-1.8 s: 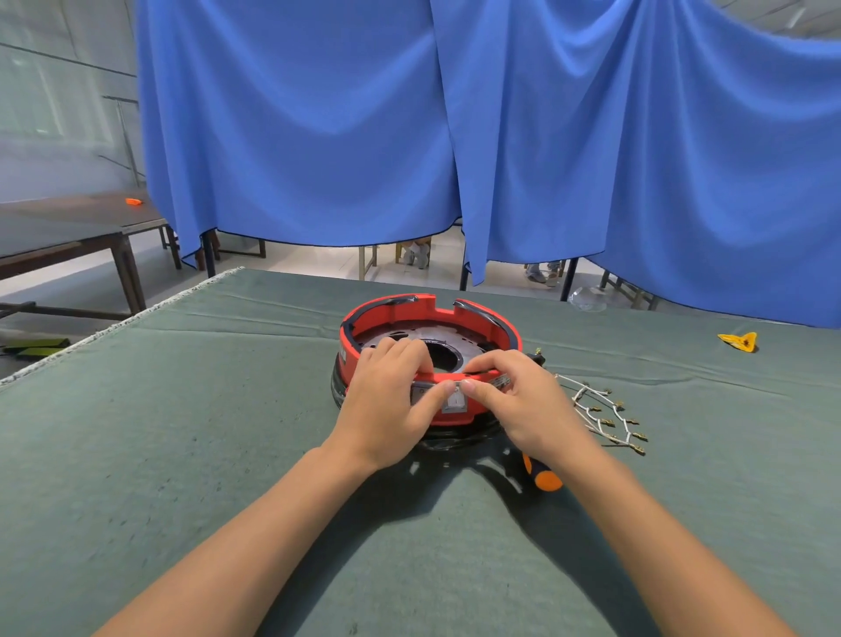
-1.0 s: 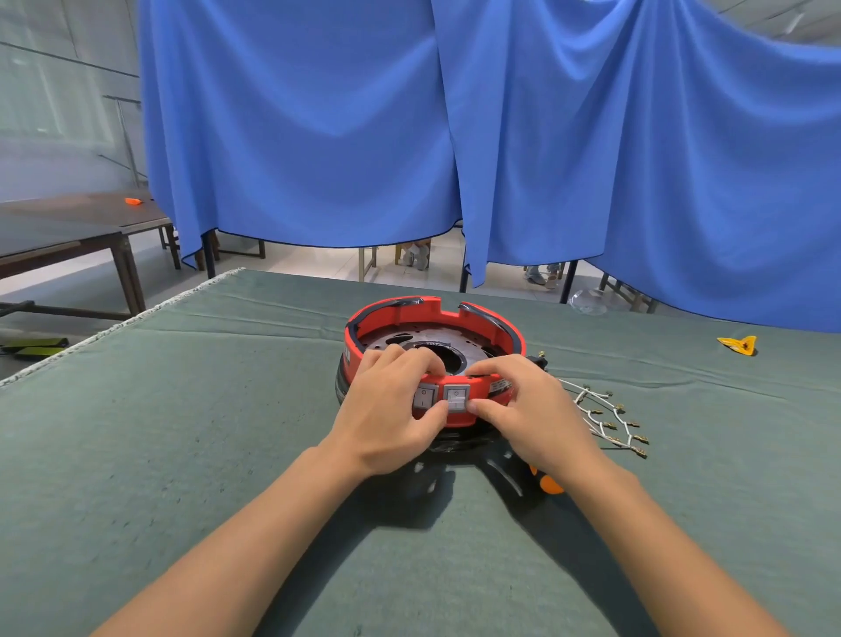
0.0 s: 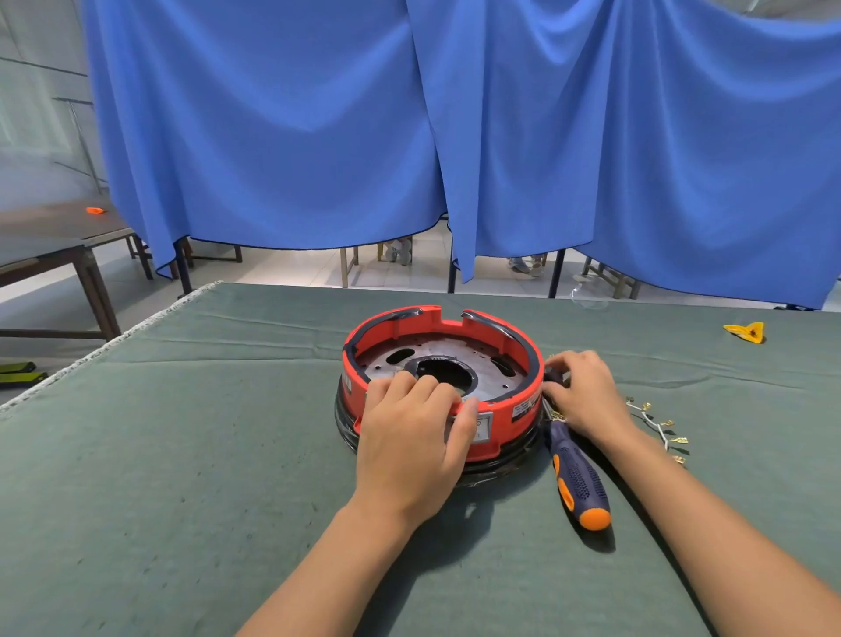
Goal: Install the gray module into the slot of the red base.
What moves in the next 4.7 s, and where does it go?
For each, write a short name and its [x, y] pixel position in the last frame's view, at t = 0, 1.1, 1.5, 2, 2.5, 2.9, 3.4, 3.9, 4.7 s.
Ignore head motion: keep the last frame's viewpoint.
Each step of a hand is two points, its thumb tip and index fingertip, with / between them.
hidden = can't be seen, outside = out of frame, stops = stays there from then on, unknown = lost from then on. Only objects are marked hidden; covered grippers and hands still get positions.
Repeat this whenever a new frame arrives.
round red and black base: [442, 387] [412, 403] [401, 395] [397, 395] [430, 415] [424, 414] [424, 415] [425, 423] [425, 423]
small black socket module: [552, 377] [549, 373] [526, 375] [519, 387] [515, 376] [507, 356] [492, 377] [481, 374] [458, 403]
left hand: [466, 394]/[452, 420] [533, 395]/[505, 391] [362, 368]/[338, 410] [467, 372]/[452, 397] [410, 374]/[389, 425] [401, 372]/[392, 427] [404, 372]/[393, 426] [443, 352]/[463, 364] [445, 384]/[455, 372]
right hand: [540, 383]/[544, 369] [537, 351]/[526, 372] [514, 354]/[505, 378] [497, 362]/[495, 372] [501, 371]/[495, 353] [487, 372]/[487, 344] [473, 381]/[473, 359] [466, 353]/[472, 344] [446, 384]/[435, 365]

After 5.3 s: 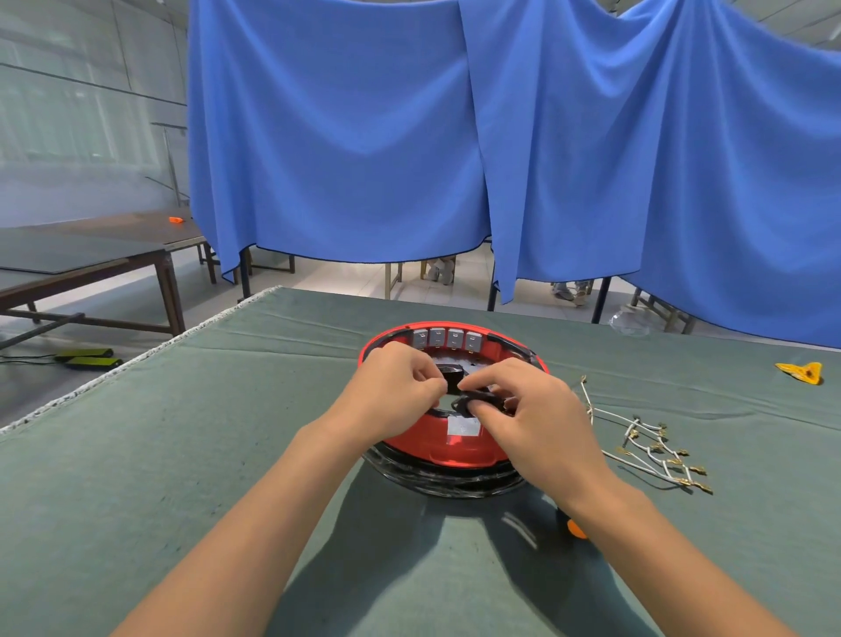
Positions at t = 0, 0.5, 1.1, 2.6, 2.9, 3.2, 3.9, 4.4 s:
small black socket module: [478, 401] [464, 409] [465, 408] [463, 409] [465, 413] [466, 414] [466, 420] [463, 427]
left hand: [439, 379]/[448, 396] [431, 375]/[440, 389] [428, 367]/[434, 377] [424, 361]/[430, 369] [425, 361]/[431, 370] [424, 362]/[429, 371] [428, 365]/[431, 383] [416, 362]/[416, 394]
right hand: [468, 399]/[455, 386] [457, 407]/[451, 397] [457, 410]/[457, 403] [470, 430]/[453, 399] [462, 425]/[453, 402] [457, 434]/[460, 409] [461, 443]/[453, 402] [473, 445]/[454, 410]

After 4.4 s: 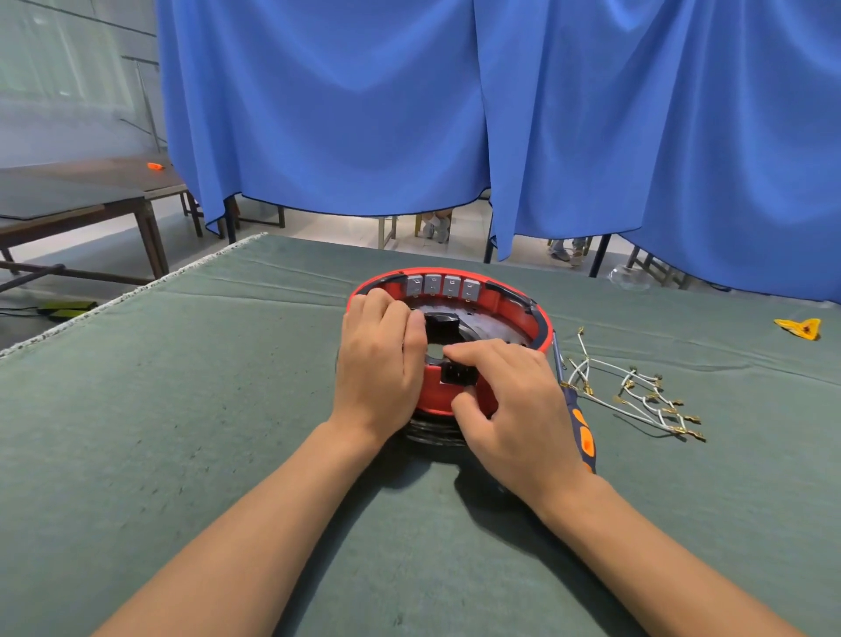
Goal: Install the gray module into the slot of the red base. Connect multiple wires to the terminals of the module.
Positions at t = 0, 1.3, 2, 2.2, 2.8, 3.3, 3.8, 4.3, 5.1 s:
round red and black base: [444, 357] [441, 368] [440, 366] [441, 365] [433, 358] [423, 347] stops
small black socket module: [457, 372] [463, 382] [462, 382] [460, 389] hidden hidden hidden hidden [317, 346]
white wire harness with brass terminals: [635, 406] [635, 406] [635, 406] [635, 406] [635, 406] [635, 406] [635, 406] [635, 406] [627, 373]
left hand: [408, 303]/[408, 337] [446, 319]/[429, 344] [436, 321]/[417, 345] [436, 318]/[417, 344] [495, 331]/[475, 358] [468, 344]/[438, 368] [501, 336]/[472, 363] [509, 360]/[505, 340] [497, 369]/[516, 338]
right hand: [467, 390]/[448, 355] [479, 399]/[456, 365] [483, 386]/[456, 367] [483, 395]/[453, 373] [528, 375]/[502, 359] [597, 358]/[590, 333] [597, 385]/[588, 393] [621, 411]/[595, 381] [590, 388]/[598, 368]

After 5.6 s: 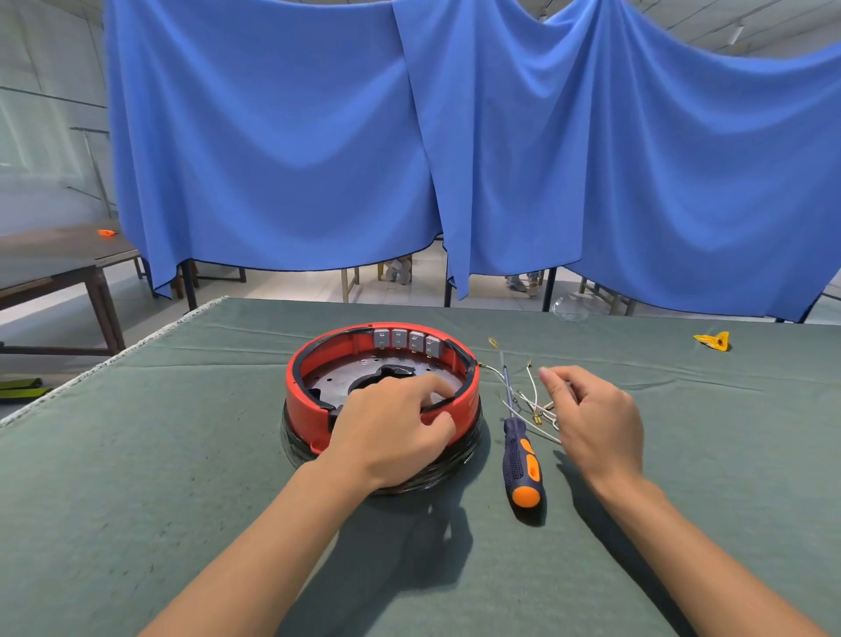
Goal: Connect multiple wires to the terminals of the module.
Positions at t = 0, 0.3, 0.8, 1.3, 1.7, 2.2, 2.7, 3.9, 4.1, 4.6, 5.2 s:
round red and black base: [382, 402] [384, 412] [378, 421] [371, 441] [371, 441] [371, 441] [371, 441] [365, 450] [352, 471] [352, 474] [346, 477]
white wire harness with brass terminals: [536, 398] [539, 367] [439, 362] [315, 360] [389, 345] [373, 335] [373, 333] [374, 353] [373, 403] [416, 367] [398, 378]
left hand: [447, 409]/[459, 389] [418, 391]/[391, 413] [450, 406]/[398, 432] [385, 324]/[398, 374] [386, 355]/[372, 345] [377, 354]/[375, 345] [396, 331]/[401, 335] [376, 353]/[376, 372] [383, 402]/[380, 418] [393, 377]/[393, 399] [391, 391]/[393, 399]
right hand: [547, 368]/[541, 381] [555, 365]/[536, 376] [505, 359]/[489, 374] [415, 366]/[412, 394] [411, 391]/[406, 395] [410, 399]/[403, 399] [416, 408]/[396, 410] [446, 400]/[447, 367] [444, 412]/[432, 378] [408, 367]/[410, 390] [409, 371]/[412, 390]

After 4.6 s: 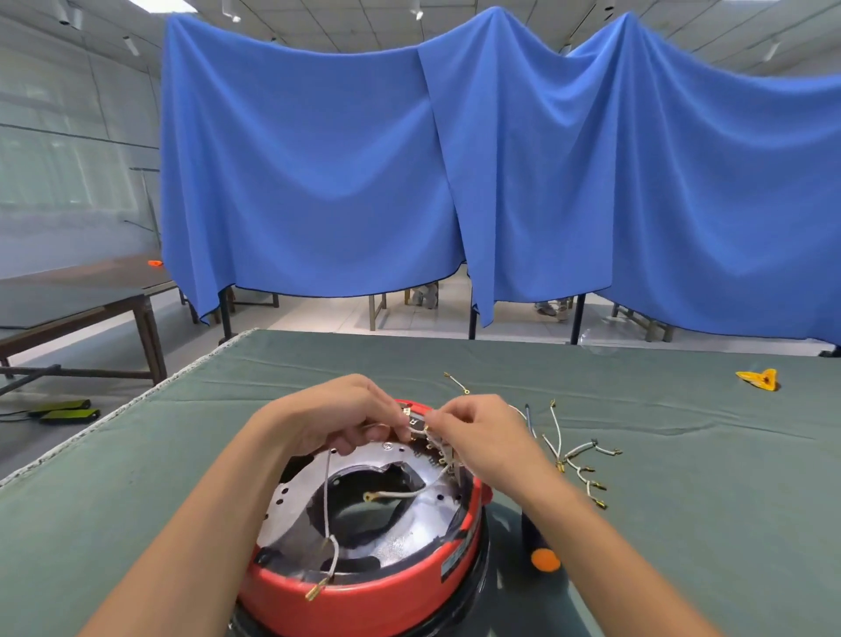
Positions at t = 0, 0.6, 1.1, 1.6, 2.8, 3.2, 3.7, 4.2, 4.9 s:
white wire harness with brass terminals: [418, 440] [419, 452] [404, 470] [394, 422] [412, 475] [421, 478] [407, 477] [412, 472] [415, 474]
left hand: [408, 422]/[407, 446] [407, 435]/[409, 444] [391, 442]/[392, 447] [394, 403]/[391, 418] [409, 448]/[405, 461] [414, 436]/[396, 444] [401, 438]/[394, 445] [411, 434]/[405, 443] [415, 434]/[408, 442]
right hand: [423, 412]/[425, 437] [426, 415]/[429, 435] [439, 418]/[434, 407] [441, 418]/[434, 407] [439, 404]/[430, 404] [434, 410]/[428, 408] [433, 419]/[419, 403] stops

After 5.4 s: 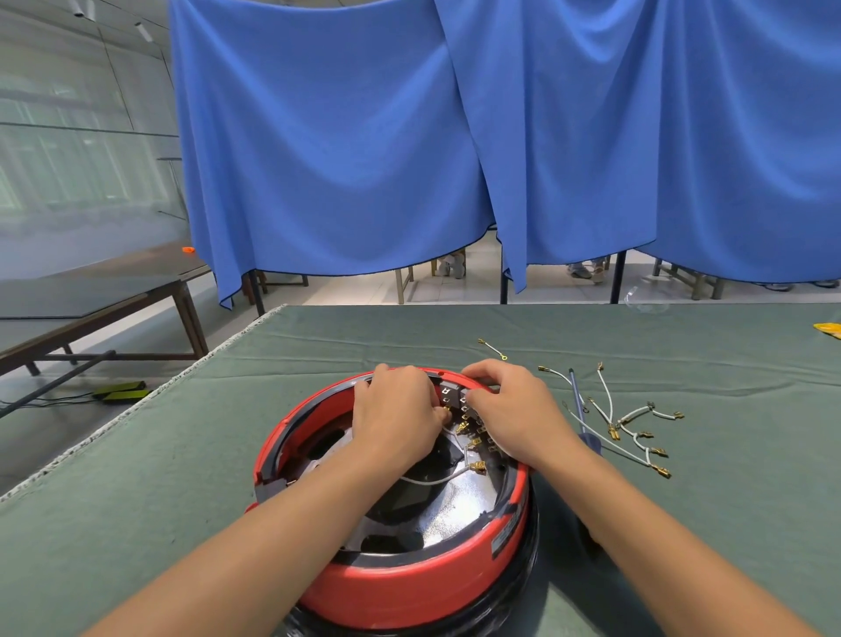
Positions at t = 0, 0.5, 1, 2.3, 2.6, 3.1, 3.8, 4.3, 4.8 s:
left hand: [451, 399]/[437, 406] [442, 400]/[435, 409] [447, 399]/[439, 409] [440, 395]/[434, 402] [438, 392]/[432, 407] [445, 395]/[438, 405] [457, 414]/[456, 414] stops

